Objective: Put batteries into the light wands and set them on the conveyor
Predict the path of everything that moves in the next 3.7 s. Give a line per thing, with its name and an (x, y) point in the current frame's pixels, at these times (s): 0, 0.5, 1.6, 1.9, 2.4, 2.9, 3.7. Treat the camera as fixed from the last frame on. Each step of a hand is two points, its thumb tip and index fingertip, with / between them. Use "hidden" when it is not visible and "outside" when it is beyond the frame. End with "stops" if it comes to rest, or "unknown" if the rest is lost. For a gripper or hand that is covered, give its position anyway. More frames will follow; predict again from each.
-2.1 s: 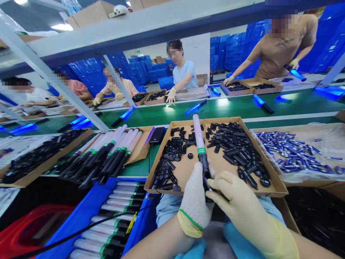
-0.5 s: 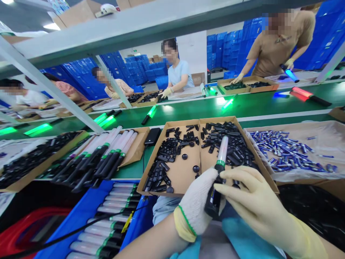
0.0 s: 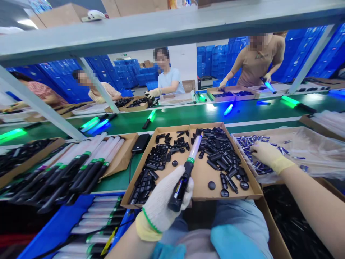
light wand with black handle: (187, 170) (185, 173) (159, 186) (143, 183) (135, 182) (138, 183) (147, 181)
blue battery: (180, 191) (174, 195) hidden hidden hidden hidden hidden
blue battery: hidden hidden (126, 227) (120, 224) (115, 219) (118, 221) (132, 215)
left hand: (185, 168)/(191, 181) (180, 172)/(187, 182) (132, 193)/(143, 190) (119, 194)/(136, 190) (114, 192)/(128, 190) (118, 191)/(133, 189) (133, 187)/(143, 181)
right hand: (254, 152)/(253, 153) (248, 151)/(245, 152) (149, 228)/(126, 229) (173, 168)/(170, 169) (164, 178)/(163, 178) (175, 185)/(175, 185) (176, 194)/(171, 196)

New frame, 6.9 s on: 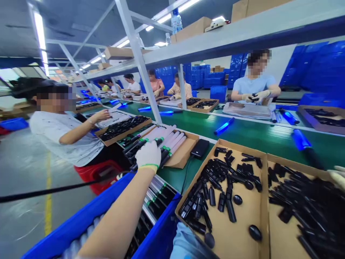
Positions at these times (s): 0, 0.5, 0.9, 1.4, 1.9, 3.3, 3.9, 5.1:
light wand with black handle: (156, 144) (196, 171) (284, 232) outside outside (272, 220) (295, 238) outside

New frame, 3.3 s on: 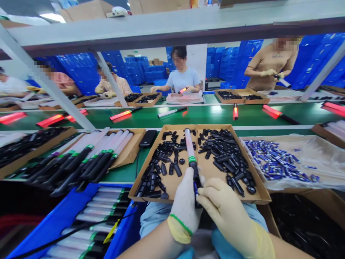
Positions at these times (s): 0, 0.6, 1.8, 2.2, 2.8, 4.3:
light wand with black handle: (192, 164) (199, 165) (218, 180) (212, 175) (216, 152) (211, 170)
blue battery: hidden hidden (220, 202) (208, 195) hidden (205, 186)
left hand: (193, 167)/(199, 167) (199, 169)/(203, 169) (217, 182)/(215, 178) (208, 171)/(212, 174) (222, 168)/(214, 151) (208, 167)/(213, 178)
right hand: (200, 195)/(199, 199) (259, 157)/(262, 163) (227, 205)/(218, 202) (245, 188)/(227, 180) (220, 188)/(210, 170) unknown

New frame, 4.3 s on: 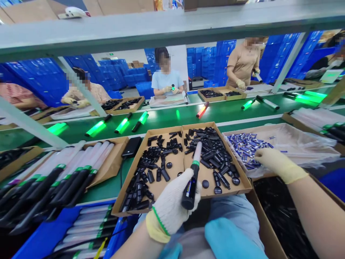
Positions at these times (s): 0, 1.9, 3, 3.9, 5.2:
light wand with black handle: (194, 171) hidden (145, 167) (129, 169) (135, 166)
blue battery: hidden hidden (133, 201) (116, 205) (126, 199)
black battery cover: hidden hidden (192, 176) (182, 192) hidden

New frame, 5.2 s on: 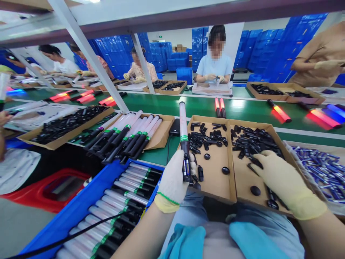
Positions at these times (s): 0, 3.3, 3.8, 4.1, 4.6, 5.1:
light wand with black handle: (184, 142) hidden outside stops
light wand with black handle: hidden hidden (121, 129) (145, 132) (223, 142) (258, 164)
left hand: (185, 150)/(191, 153) (141, 140)/(143, 135) (131, 125)/(134, 130) unknown

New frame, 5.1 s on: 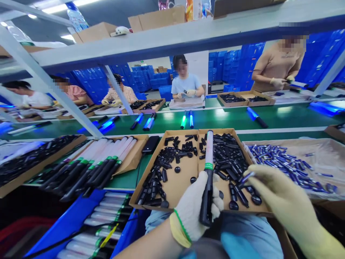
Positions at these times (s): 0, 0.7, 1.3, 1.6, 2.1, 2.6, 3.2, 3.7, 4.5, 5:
light wand with black handle: (208, 174) (207, 177) (207, 180) (210, 182) (209, 184) (205, 182) (194, 181) (169, 186) (133, 192) (100, 197)
blue battery: (246, 178) (201, 200) (204, 208) (204, 208) hidden hidden hidden hidden hidden hidden
blue battery: hidden hidden hidden (242, 176) (206, 203) (200, 203) hidden hidden hidden hidden
blue battery: hidden hidden hidden hidden hidden hidden (200, 203) (158, 209) (127, 224) (95, 228)
right hand: (251, 175)/(249, 167) (205, 226)/(197, 211) (269, 166)/(275, 167) (250, 174)/(245, 172) (241, 199)/(224, 191) (275, 180)/(276, 183) (200, 204)/(197, 194) (162, 205)/(161, 200) (138, 210)/(136, 202) (171, 178)/(171, 178)

